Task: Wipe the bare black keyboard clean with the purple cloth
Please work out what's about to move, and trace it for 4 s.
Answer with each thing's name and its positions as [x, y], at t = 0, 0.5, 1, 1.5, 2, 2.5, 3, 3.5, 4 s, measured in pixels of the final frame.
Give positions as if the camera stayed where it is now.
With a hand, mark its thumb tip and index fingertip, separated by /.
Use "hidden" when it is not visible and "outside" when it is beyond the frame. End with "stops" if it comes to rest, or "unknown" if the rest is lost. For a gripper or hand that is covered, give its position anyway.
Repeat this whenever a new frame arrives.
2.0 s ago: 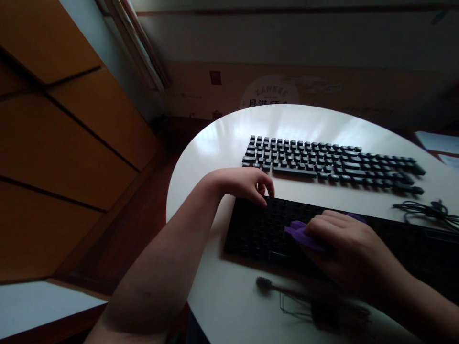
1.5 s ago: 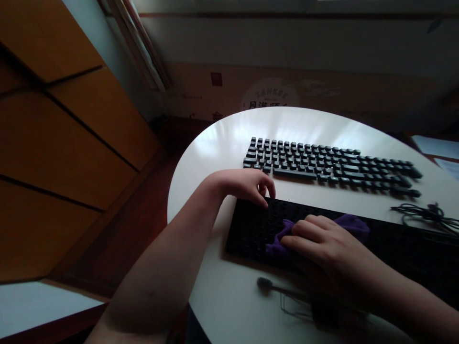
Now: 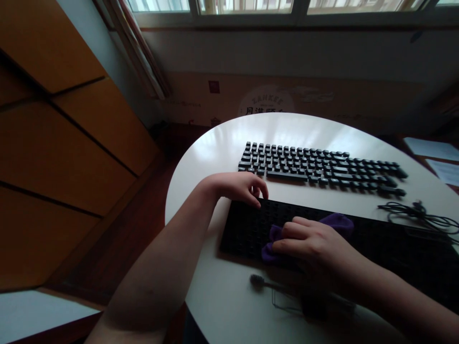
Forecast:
purple cloth: [296, 234] [338, 220] [308, 238] [300, 241] [307, 238] [304, 238] [319, 241] [351, 222] [303, 240]
right hand: [281, 255]/[271, 253] [328, 219]/[340, 228] [301, 242]/[290, 244] [295, 256]/[282, 251] [301, 255]/[279, 254] [302, 256]/[280, 250] [320, 241]/[309, 245] [347, 225]/[343, 229] [312, 255]/[292, 250]

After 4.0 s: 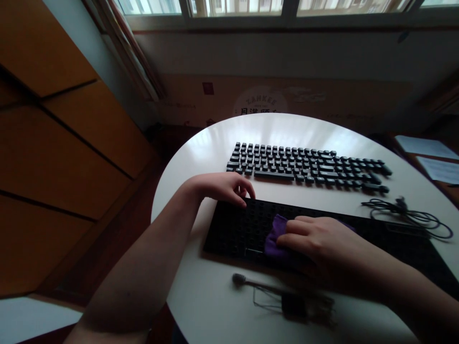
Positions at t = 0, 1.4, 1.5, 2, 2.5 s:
purple cloth: [285, 239] [373, 227] [351, 218] [310, 242] [313, 243]
left hand: [245, 209]/[252, 202] [251, 207]/[254, 201] [258, 210]/[260, 199] [273, 229]/[290, 212] [273, 230]/[288, 211]
right hand: [293, 254]/[275, 249] [378, 224]/[371, 227] [346, 222]/[346, 224] [305, 256]/[288, 246] [306, 253]/[283, 249]

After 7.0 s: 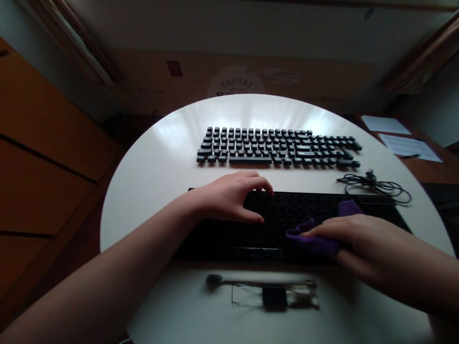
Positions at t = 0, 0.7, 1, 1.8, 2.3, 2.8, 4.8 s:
purple cloth: [323, 237] [389, 200] [332, 215] [291, 233] [292, 235] [293, 237] [331, 218]
left hand: [260, 222]/[270, 197] [261, 213]/[269, 196] [254, 211]/[263, 194] [253, 214]/[266, 195] [251, 209]/[266, 196] [251, 209]/[265, 195] [309, 205]/[306, 186]
right hand: [322, 244]/[298, 242] [411, 184]/[388, 175] [329, 214]/[322, 213] [286, 244]/[274, 245] [290, 246]/[275, 246] [289, 243]/[272, 251] [344, 188]/[315, 183]

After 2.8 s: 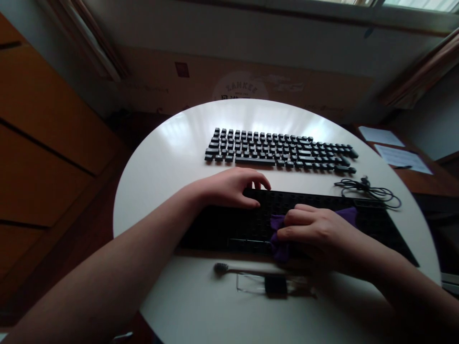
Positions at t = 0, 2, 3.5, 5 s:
purple cloth: [294, 231] [330, 213] [312, 194] [316, 214]
left hand: [256, 205]/[269, 193] [313, 197]/[309, 183] [292, 188]/[299, 184] [306, 196]/[300, 195]
right hand: [290, 237]/[274, 243] [343, 186]/[317, 182] [322, 199]/[311, 184] [325, 203]/[316, 203]

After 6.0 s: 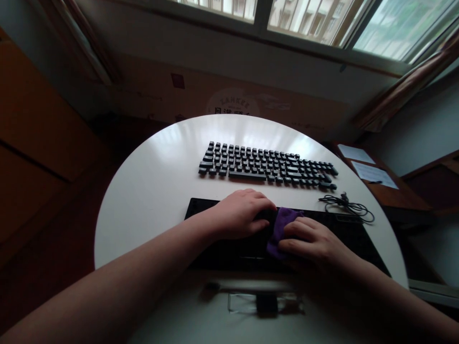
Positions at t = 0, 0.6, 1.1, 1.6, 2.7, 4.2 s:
purple cloth: [284, 229] [284, 232] [285, 231] hidden [291, 235] [397, 227]
right hand: [284, 257]/[279, 250] [285, 258]/[279, 258] [287, 260]/[279, 260] unknown

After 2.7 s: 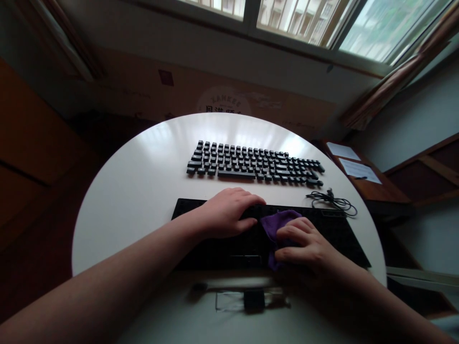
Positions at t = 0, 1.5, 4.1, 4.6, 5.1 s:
purple cloth: [278, 232] [373, 220] hidden hidden [248, 223]
right hand: [283, 259]/[276, 258] [401, 217]/[391, 221] unknown

